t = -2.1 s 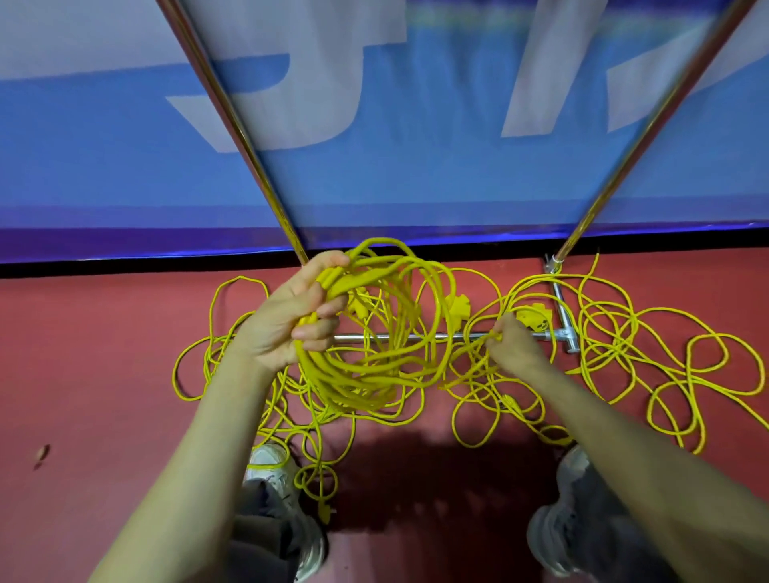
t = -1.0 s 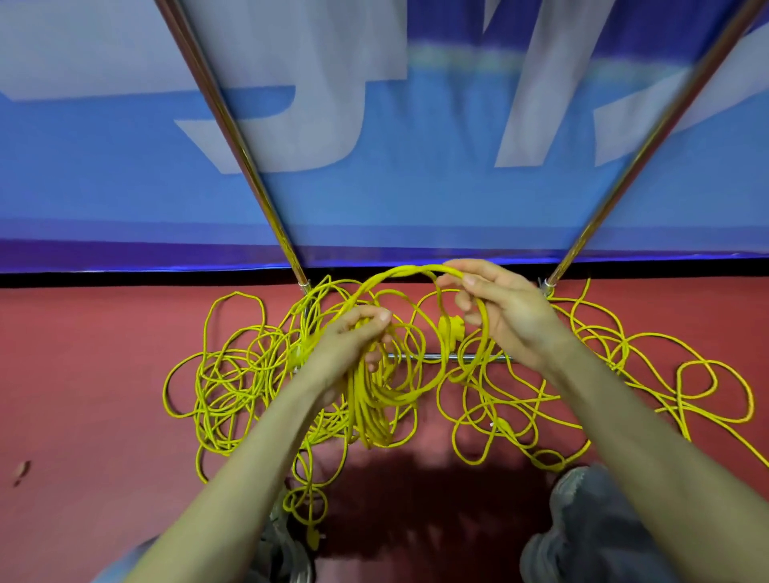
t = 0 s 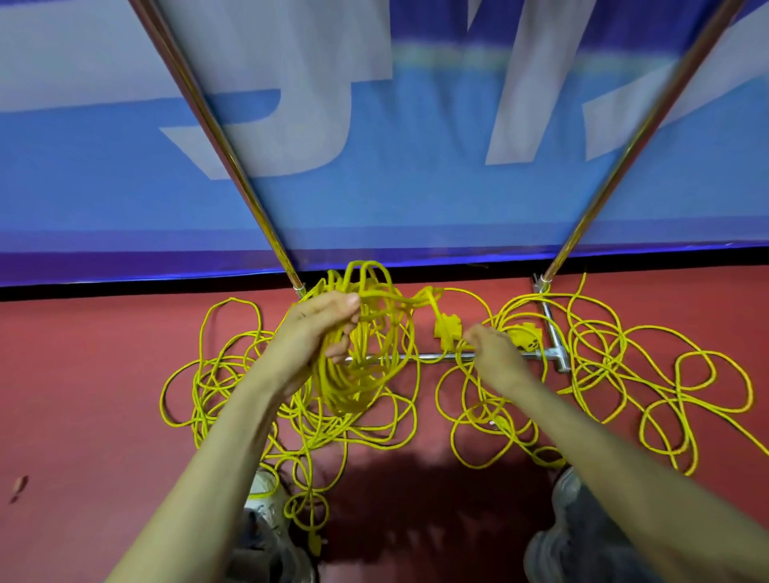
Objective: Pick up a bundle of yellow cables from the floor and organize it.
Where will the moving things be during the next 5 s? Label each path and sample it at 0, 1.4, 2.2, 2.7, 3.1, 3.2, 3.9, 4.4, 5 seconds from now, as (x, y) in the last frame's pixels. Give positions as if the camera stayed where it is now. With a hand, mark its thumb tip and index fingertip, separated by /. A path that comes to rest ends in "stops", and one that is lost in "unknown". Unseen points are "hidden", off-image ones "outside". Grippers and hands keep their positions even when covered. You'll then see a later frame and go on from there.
yellow extension cord: (367, 343) (379, 394) (386, 371) (342, 333) (351, 324) (353, 329) (371, 340) (354, 330) (358, 352)
left hand: (362, 298)/(357, 319) (368, 331)/(371, 329) (367, 295)/(376, 308) (311, 279)/(309, 279) (312, 266)/(320, 260) (316, 268)/(323, 260) (350, 282)/(356, 274) (323, 271)/(333, 264) (352, 290)/(348, 272)
right hand: (482, 350)/(469, 338) (474, 279)/(478, 278) (397, 348)/(389, 343) (478, 287)/(486, 290) (418, 358)/(412, 338) (398, 366)/(396, 345) (406, 344)/(415, 338) (462, 346)/(453, 344) (441, 280)/(426, 289)

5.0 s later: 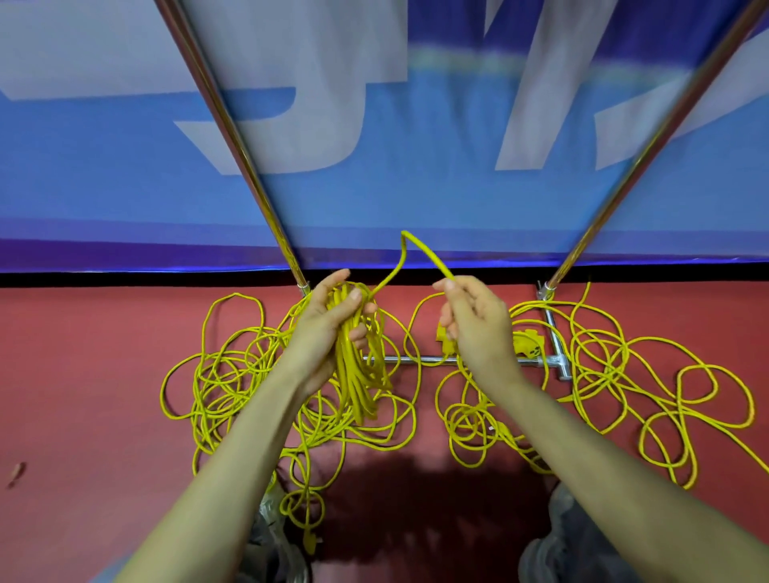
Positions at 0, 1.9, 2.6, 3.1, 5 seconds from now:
yellow extension cord: (363, 351) (389, 351) (390, 384) (382, 377) (361, 327)
left hand: (359, 289)/(356, 272) (371, 306)/(376, 281) (403, 364)/(408, 327) (401, 354)/(402, 319) (318, 257)/(317, 257)
right hand: (449, 283)/(433, 291) (466, 304)/(459, 285) (431, 285)/(425, 284) (452, 269)/(444, 270) (391, 404)/(399, 382)

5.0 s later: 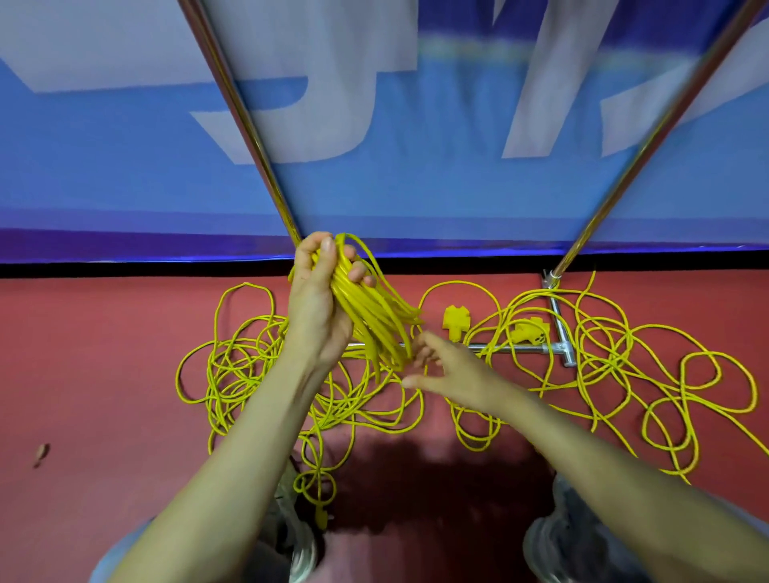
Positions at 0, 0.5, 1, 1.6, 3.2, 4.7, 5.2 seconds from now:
yellow extension cord: (375, 307) (367, 336) (360, 361) (399, 352) (369, 322) hidden hidden

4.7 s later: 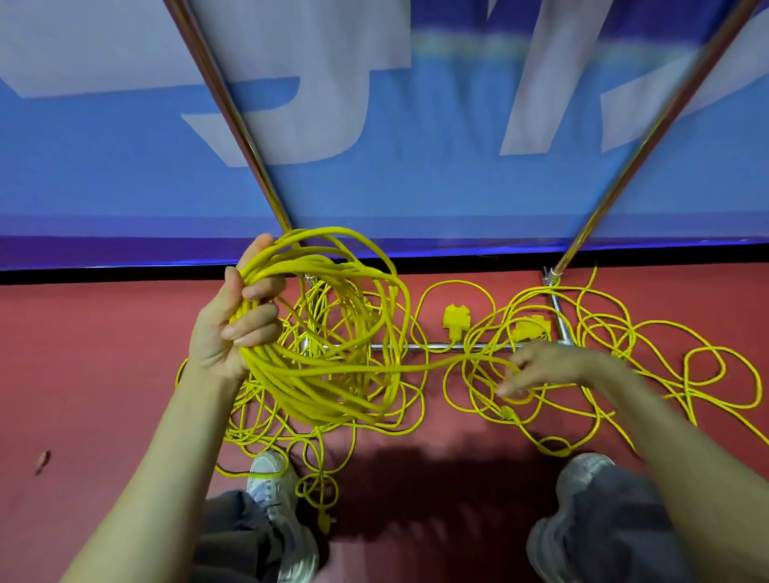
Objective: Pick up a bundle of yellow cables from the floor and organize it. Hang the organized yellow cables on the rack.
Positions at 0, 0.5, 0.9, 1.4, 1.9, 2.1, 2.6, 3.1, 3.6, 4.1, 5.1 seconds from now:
yellow extension cord: hidden hidden hidden (388, 350) (393, 344) (382, 333) (375, 357) (376, 336) (343, 303) (332, 307) hidden

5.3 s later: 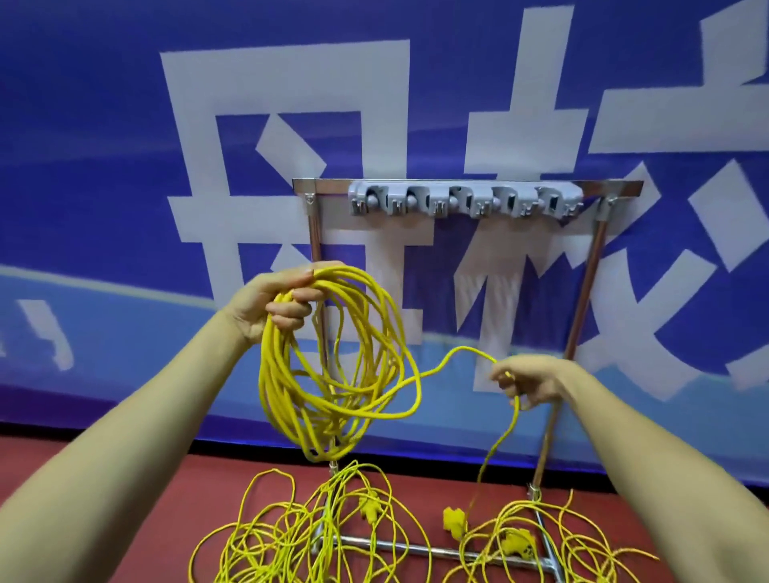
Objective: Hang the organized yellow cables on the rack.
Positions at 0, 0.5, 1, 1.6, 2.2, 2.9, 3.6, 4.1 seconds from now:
yellow extension cord: (339, 361) (366, 391) (388, 419) (383, 425) (403, 370) (418, 360) (395, 403) (397, 391)
left hand: (326, 276)/(354, 277) (383, 339)/(373, 320) (408, 379)/(403, 361) (400, 359)/(402, 347) (409, 306)/(397, 299) (412, 285)/(424, 281) (409, 338)/(415, 329) (410, 339)/(404, 326)
right hand: (490, 381)/(503, 375) (411, 326)/(411, 328) (415, 336)/(414, 338) (422, 353)/(422, 364) (417, 424)/(427, 431) (450, 498)/(443, 494) (473, 415)/(482, 421) (462, 383)/(466, 393)

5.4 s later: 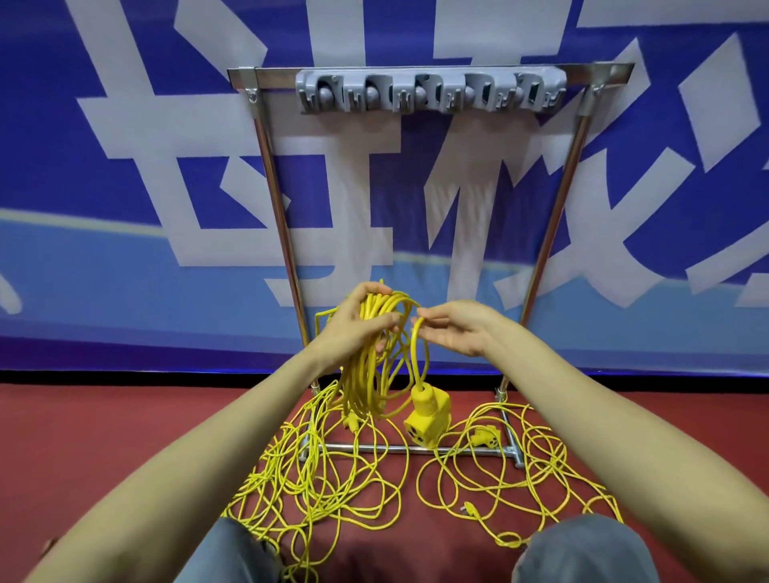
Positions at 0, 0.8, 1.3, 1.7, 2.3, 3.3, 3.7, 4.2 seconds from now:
yellow extension cord: (379, 355) (398, 371) (392, 367) (393, 360) (404, 340) (413, 323) (400, 307) (347, 194)
left hand: (398, 317)/(392, 294) (409, 328)/(397, 305) (397, 316)/(369, 293) (395, 303)/(364, 288) (403, 301)/(361, 260) (389, 327)/(354, 227) (373, 294)/(376, 255) (314, 155)/(308, 113)
right hand: (417, 316)/(418, 314) (417, 297)/(415, 303) (388, 356)/(407, 322) (382, 351)/(399, 322) (403, 309)/(402, 272) (417, 269)/(394, 220) (432, 235)/(414, 190) (371, 139)/(358, 99)

